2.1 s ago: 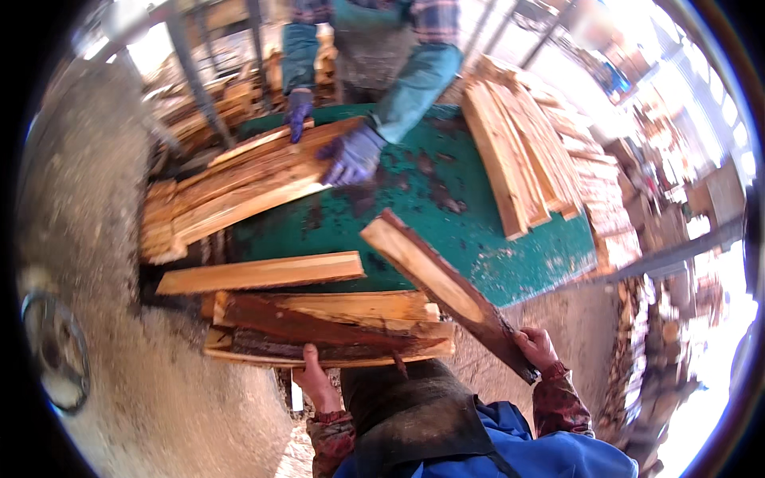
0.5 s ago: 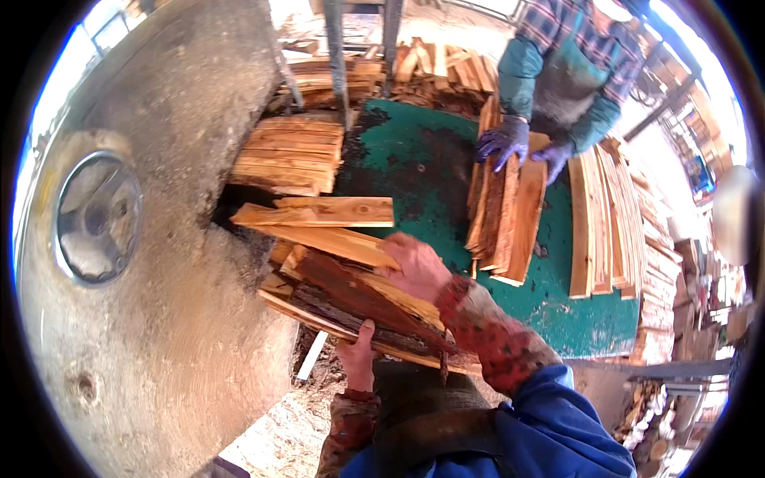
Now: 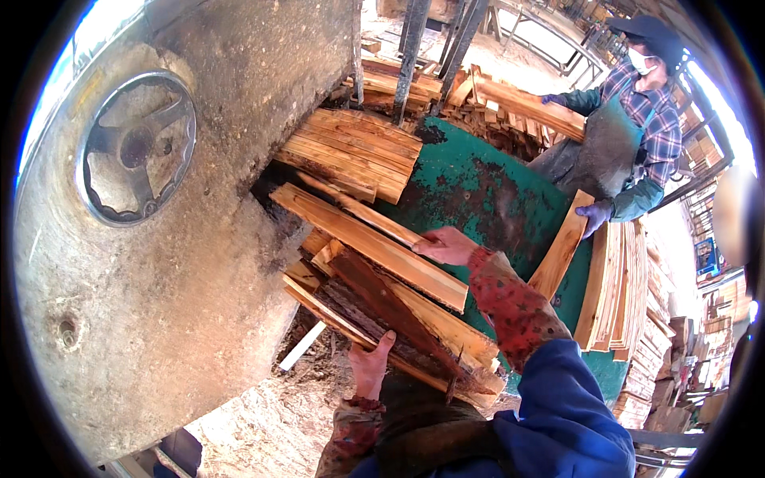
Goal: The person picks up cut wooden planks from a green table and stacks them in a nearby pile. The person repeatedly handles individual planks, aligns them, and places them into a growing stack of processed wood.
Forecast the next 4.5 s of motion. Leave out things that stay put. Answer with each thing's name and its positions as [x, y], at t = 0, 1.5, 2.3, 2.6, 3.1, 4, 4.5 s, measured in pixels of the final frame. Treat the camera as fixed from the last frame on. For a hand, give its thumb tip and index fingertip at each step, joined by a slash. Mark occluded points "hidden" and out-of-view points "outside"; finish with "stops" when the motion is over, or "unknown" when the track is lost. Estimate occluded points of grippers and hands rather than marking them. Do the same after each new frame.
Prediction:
bundle of wooden slabs: [388, 317] [384, 327] [380, 310] [369, 310] [374, 309] [379, 337] [383, 319]
bark-edged wooden plank: [368, 245] [396, 293] [385, 287] [368, 281] [373, 280] hidden hidden
thin light wooden plank: [365, 213] [375, 249] [380, 255] hidden hidden hidden hidden
wide mottled brown slab: hidden [332, 181] [332, 181] [332, 181] [335, 190] [382, 279] [376, 312]
right hand: [415, 248]/[420, 242] [454, 295]/[458, 280] [399, 245]/[403, 218] [379, 218]/[387, 190] [376, 221]/[381, 208] [502, 354]/[495, 338] [498, 364]/[498, 346]

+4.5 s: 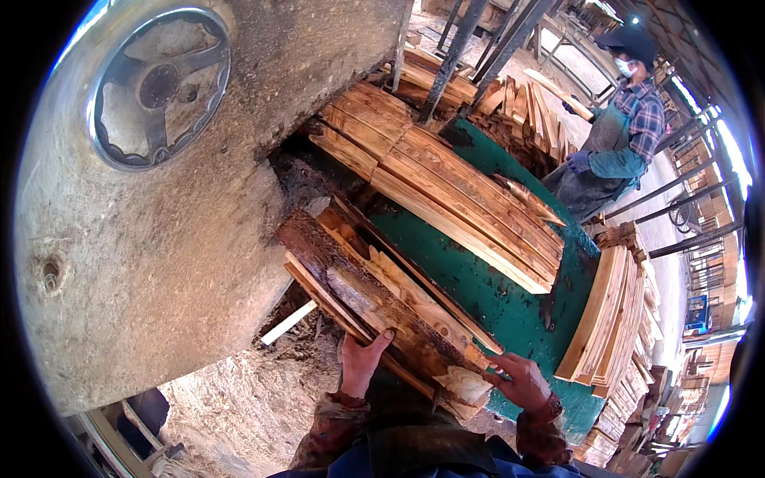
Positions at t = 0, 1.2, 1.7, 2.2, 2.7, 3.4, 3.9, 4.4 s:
bundle of wooden slabs: [380, 313] [376, 302] [374, 294] [378, 299] [381, 307] [384, 314] [373, 332] [360, 350]
wide mottled brown slab: [377, 305] [369, 292] [367, 287] [372, 291] [377, 302] [379, 316] [360, 336] [347, 347]
dark rough bark slab: hidden [359, 171] [361, 177] [380, 198] [417, 241] [403, 282] [398, 313] [392, 330]
left hand: [390, 331]/[375, 318] [395, 333]/[379, 316] [394, 331]/[379, 314] [393, 333]/[379, 320] [387, 332]/[370, 318] [374, 326]/[360, 318] [343, 350]/[352, 338] [333, 360]/[346, 352]
right hand: [486, 379]/[489, 361] [381, 192]/[384, 179] [395, 212]/[400, 198] [433, 247]/[439, 235] [505, 320]/[507, 310] [436, 319]/[444, 309] [408, 373]/[416, 348] [373, 400]/[393, 373]

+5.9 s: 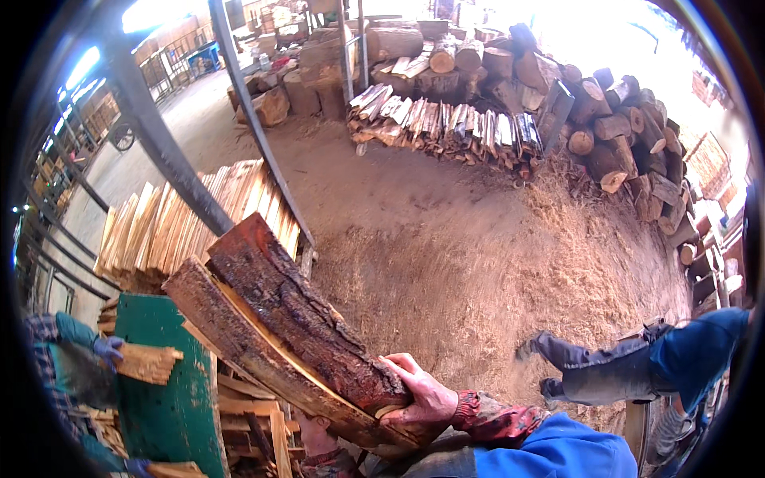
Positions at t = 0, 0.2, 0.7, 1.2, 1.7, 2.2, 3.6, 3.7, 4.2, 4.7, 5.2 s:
bundle of wooden slabs: [293, 341] [304, 285] [350, 193] [358, 142] [403, 98] [434, 95] [394, 105] stops
wide mottled brown slab: [269, 353] [280, 295] [333, 190] [343, 134] [394, 95] [430, 93] [394, 103] [398, 108] stops
dark rough bark slab: [311, 317] [321, 262] [366, 176] [369, 127] [418, 93] [448, 90] [403, 103] stops
left hand: [318, 410]/[296, 390] [315, 356]/[300, 336] [342, 247]/[336, 233] [351, 178]/[344, 178] [395, 109]/[397, 114] [425, 98]/[426, 104] [390, 103]/[378, 97] [391, 110]/[378, 100] [392, 112]/[381, 103] [386, 114]/[377, 107] [389, 120]/[385, 117]
right hand: [385, 422]/[378, 357] [375, 368]/[378, 302] [392, 243]/[406, 201] [403, 158]/[408, 133] [414, 116]/[424, 108] [437, 104]/[445, 106] [393, 117]/[402, 113] [391, 122]/[400, 118] [396, 124]/[400, 121] [390, 119]/[402, 118] [391, 123]/[397, 125]

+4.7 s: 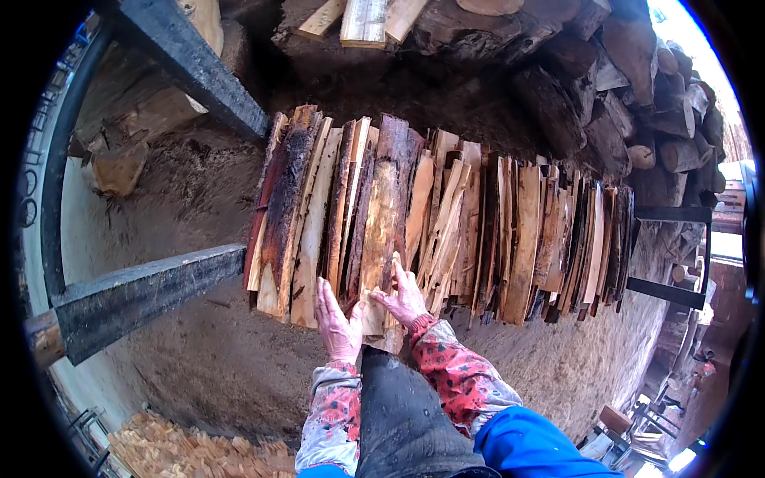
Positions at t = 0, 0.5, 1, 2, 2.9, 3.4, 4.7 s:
bundle of wooden slabs: [377, 227] [379, 232] [389, 253] [392, 246] hidden hidden hidden
wide mottled brown slab: [385, 221] [387, 232] [409, 251] hidden hidden hidden hidden
left hand: [361, 302]/[325, 280] [371, 315]/[358, 297] [382, 370]/[358, 361] [446, 446]/[438, 445] [453, 473]/[455, 468] [481, 463]/[485, 458] outside
right hand: [371, 295]/[398, 258] [376, 307]/[388, 290] [424, 311]/[419, 306] [491, 359]/[492, 354] [416, 443]/[420, 441] [376, 471]/[374, 469] outside

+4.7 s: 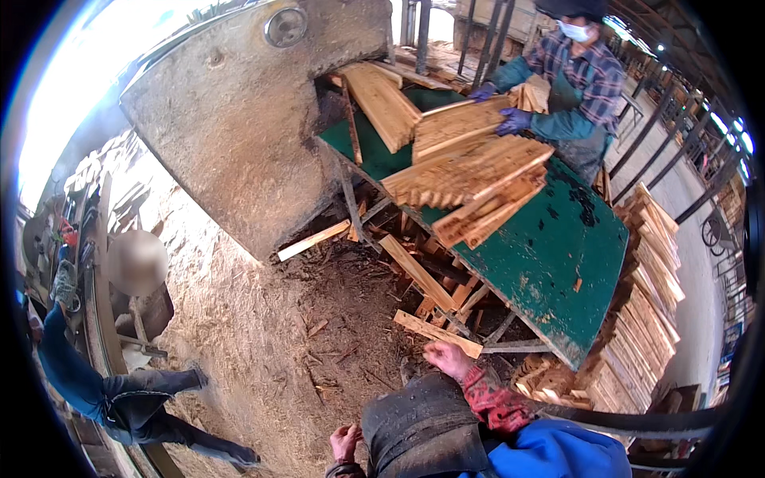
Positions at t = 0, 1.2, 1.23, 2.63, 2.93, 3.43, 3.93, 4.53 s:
reddish bark strip: [351, 122] [344, 140] [348, 137] outside outside hidden hidden hidden
pale narrow wooden plank: hidden hidden hidden hidden hidden [452, 162] [470, 200] [497, 186]
left hand: [355, 427]/[356, 428] [259, 348]/[263, 351] [264, 346]/[267, 349] [305, 223]/[305, 229] [298, 233]/[295, 239] [305, 198]/[306, 200] [332, 201]/[333, 203] [345, 192]/[347, 193]
right hand: [424, 356]/[426, 350] [370, 192]/[382, 191] [370, 195]/[382, 192] [415, 30]/[432, 34] [420, 31]/[430, 22] [362, 181]/[370, 179] [425, 246]/[444, 258] [462, 242]/[471, 246]

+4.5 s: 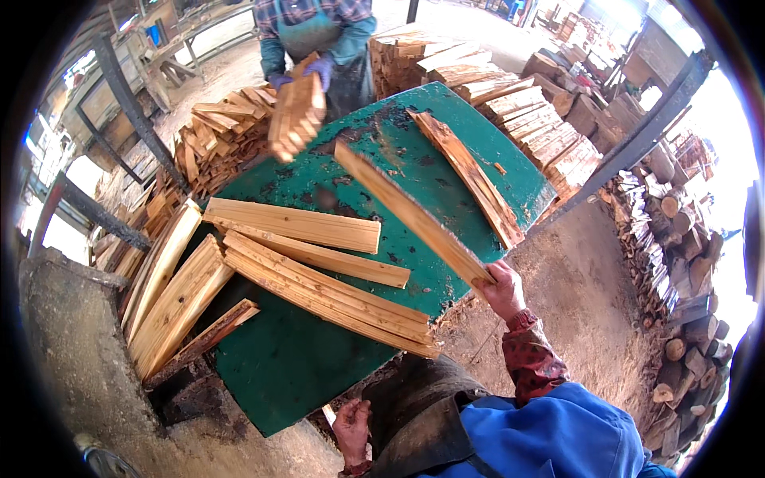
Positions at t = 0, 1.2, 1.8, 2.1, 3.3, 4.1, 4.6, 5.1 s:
jagged bark-covered slab: [469, 177] [456, 148] [486, 231] [489, 246] [277, 392] [253, 409] [252, 419] [286, 410]
left hand: [366, 405]/[360, 402] [375, 406]/[372, 404] [379, 406]/[374, 403] [365, 411]/[361, 408] [315, 414]/[317, 408] [302, 393]/[301, 392] [305, 398]/[301, 395] [299, 405]/[293, 403]
right hand: [477, 282]/[484, 273] [473, 199]/[487, 175] [491, 270]/[513, 247] [496, 266]/[497, 265] [336, 386]/[318, 361] [344, 408]/[314, 388] [330, 416]/[320, 404] [302, 341]/[294, 316]

